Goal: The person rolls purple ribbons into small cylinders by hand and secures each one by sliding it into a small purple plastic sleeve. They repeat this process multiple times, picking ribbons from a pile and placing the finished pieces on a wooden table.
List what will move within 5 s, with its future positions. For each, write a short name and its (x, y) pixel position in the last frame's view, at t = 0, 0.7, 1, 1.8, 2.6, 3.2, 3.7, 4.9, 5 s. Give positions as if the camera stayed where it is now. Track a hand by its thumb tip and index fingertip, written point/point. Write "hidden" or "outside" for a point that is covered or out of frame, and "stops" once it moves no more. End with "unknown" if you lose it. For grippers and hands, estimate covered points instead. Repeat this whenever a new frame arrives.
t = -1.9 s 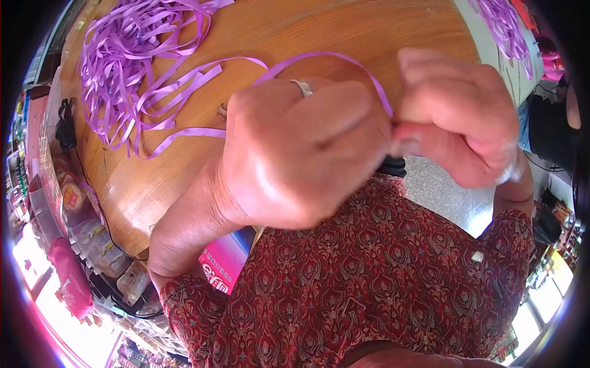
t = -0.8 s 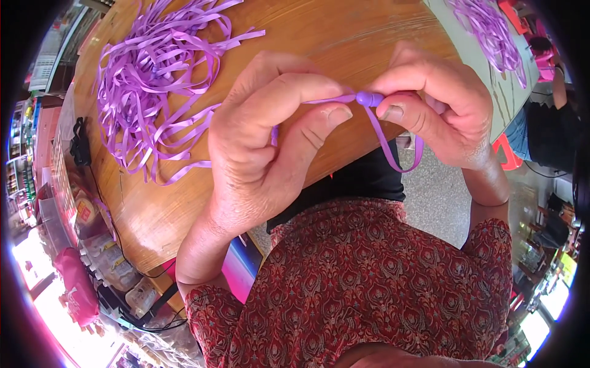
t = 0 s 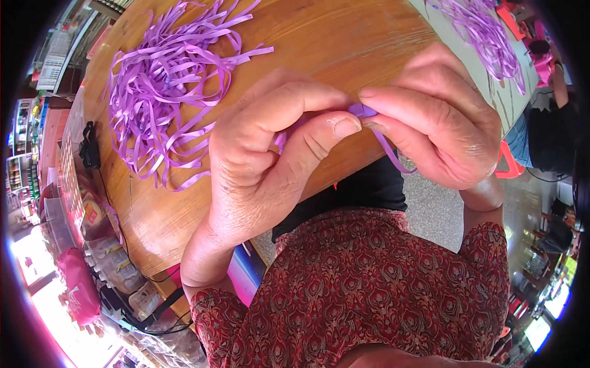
purple ribbon with plastic sleeve: (363, 111) (356, 113) (356, 121) (353, 131) (355, 123) (352, 134) (342, 108) (346, 105) (360, 98)
left hand: (343, 123)/(345, 101) (341, 126)/(342, 102) (351, 137)/(349, 108) (355, 147)/(346, 126) (352, 139)/(349, 120) (351, 145)/(346, 133) (337, 126)/(336, 105) (341, 119)/(346, 99) (344, 108)/(343, 83)
right hand: (375, 121)/(373, 90) (367, 129)/(366, 87) (370, 136)/(366, 102) (361, 149)/(357, 116) (375, 133)/(359, 99) (362, 145)/(356, 119) (360, 125)/(345, 80) (382, 123)/(374, 102) (391, 113)/(390, 97)

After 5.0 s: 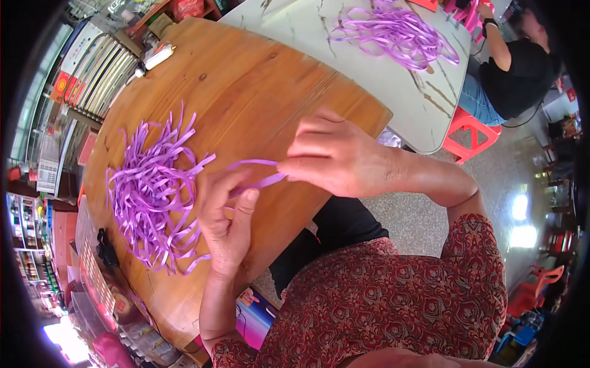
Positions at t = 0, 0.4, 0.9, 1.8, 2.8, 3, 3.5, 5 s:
purple ribbon with plastic sleeve: (270, 179) (348, 93) (373, 36) hidden hidden hidden hidden hidden
purple ribbon with plastic sleeve: hidden hidden hidden hidden (221, 60) (245, 40) (251, 97) (244, 165)
left hand: (262, 192)/(255, 174) (240, 179)/(238, 169) (250, 180)/(251, 174) (288, 203)/(287, 195) (246, 178)/(242, 172) (244, 178)/(239, 172) (218, 169)/(194, 155) (230, 177)/(220, 160)
right hand: (300, 178)/(291, 168) (384, 36)/(376, 30) (381, 27)/(377, 18) (198, 176)/(188, 180) (237, 53)/(220, 61) (263, 36)/(244, 45) (266, 71)/(240, 80) (263, 155)/(255, 150)

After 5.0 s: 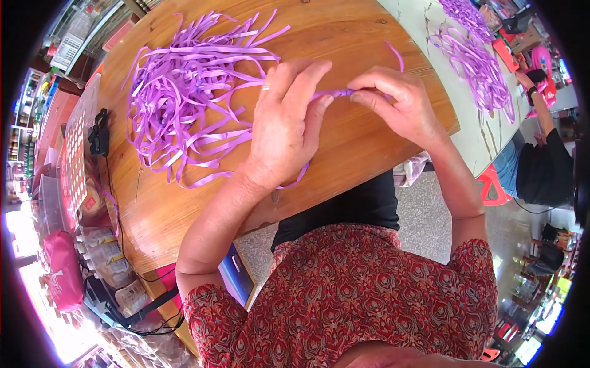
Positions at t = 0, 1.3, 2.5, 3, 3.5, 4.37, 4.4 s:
purple ribbon with plastic sleeve: (341, 93) (343, 88) (369, 94) (399, 93) (398, 103) (401, 91) (401, 89)
left hand: (322, 96)/(328, 74) (260, 109)/(259, 91) (402, 103)/(401, 98) (385, 94)/(384, 90) (388, 106)/(388, 100) (384, 95)/(383, 85) (384, 95)/(384, 85)
right hand: (359, 95)/(356, 86) (418, 87)/(416, 78) (408, 93)/(408, 85) (445, 88)/(444, 71) (411, 121)/(414, 95) (418, 114)/(403, 93) (416, 112)/(402, 90)

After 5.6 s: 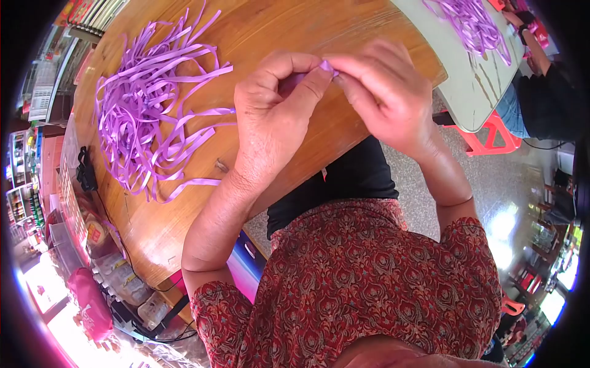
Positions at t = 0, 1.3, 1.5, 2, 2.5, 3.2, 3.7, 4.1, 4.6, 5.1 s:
purple ribbon with plastic sleeve: (325, 67) (322, 56) (324, 58) (320, 56) (334, 60) (301, 114) (333, 67) (334, 70) (338, 75) (340, 70)
left hand: (324, 70)/(324, 67) (320, 64)/(315, 56) (318, 64)/(316, 51) (308, 61)/(306, 51) (326, 71)/(321, 58) (328, 74)/(333, 67) (319, 70)/(322, 71) (317, 73)/(320, 72) (315, 72)/(320, 79) (315, 71)/(321, 79)
right hand: (346, 75)/(335, 57) (340, 57)/(332, 52) (347, 59)/(334, 59) (343, 65)/(335, 45) (350, 57)/(348, 46) (340, 85)/(330, 56) (358, 65)/(348, 55) (355, 74)/(346, 45) (357, 80)/(359, 71) (362, 72)/(362, 62)

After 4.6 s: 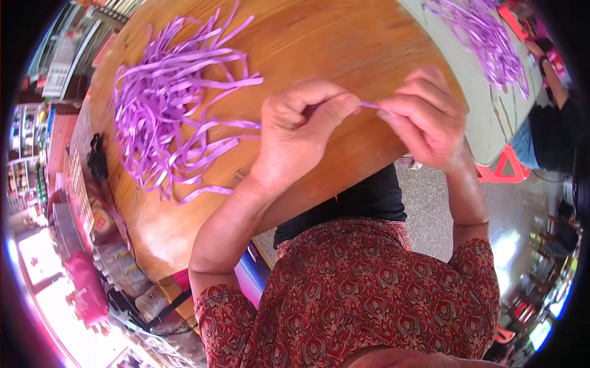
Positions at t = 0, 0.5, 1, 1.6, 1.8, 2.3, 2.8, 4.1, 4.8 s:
purple ribbon with plastic sleeve: (368, 105) (370, 101) (351, 92) (380, 102) (383, 97) (308, 97) (370, 66) (358, 77) (335, 92)
left hand: (347, 99)/(350, 106) (347, 99)/(351, 107) (328, 84)/(335, 89) (364, 102)/(370, 107) (371, 93)/(380, 96) unknown
right hand: (385, 112)/(389, 104) (391, 104)/(393, 95) (400, 106)/(399, 86) (391, 106)/(394, 95) (389, 103)/(385, 73) (319, 121)/(307, 114) (425, 79)/(392, 78) (442, 73)/(424, 45) (447, 91)/(438, 74)

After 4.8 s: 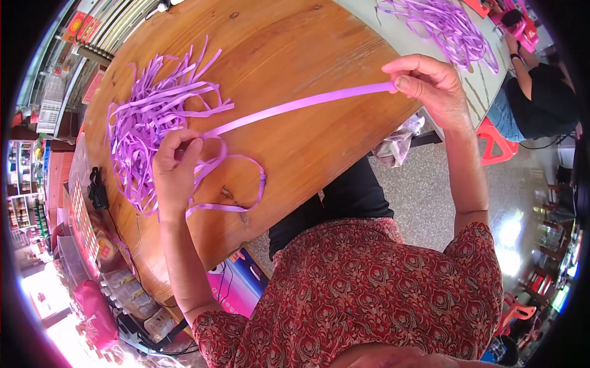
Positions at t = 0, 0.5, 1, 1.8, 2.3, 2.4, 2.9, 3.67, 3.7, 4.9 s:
purple ribbon with plastic sleeve: (295, 105) (359, 103) (352, 102) (345, 103) (351, 106) (351, 96) (332, 89) (333, 105) (331, 106) (315, 90)
left hand: (199, 142)/(198, 131) (351, 91)/(355, 77) (341, 106)/(341, 105) (334, 106)/(334, 100) (335, 104)/(334, 100) (333, 101)/(332, 93) (335, 103)/(332, 92) (324, 100)/(327, 99) (324, 100)/(326, 100) (315, 94)/(314, 93)
right hand: (397, 83)/(386, 69) (369, 97)/(355, 81) (375, 96)/(361, 79) (360, 112)/(354, 93) (370, 118)/(355, 113) (373, 110)/(355, 102) (346, 104)/(334, 87) (338, 116)/(330, 91) (340, 115)/(330, 91) (330, 94)/(327, 85)

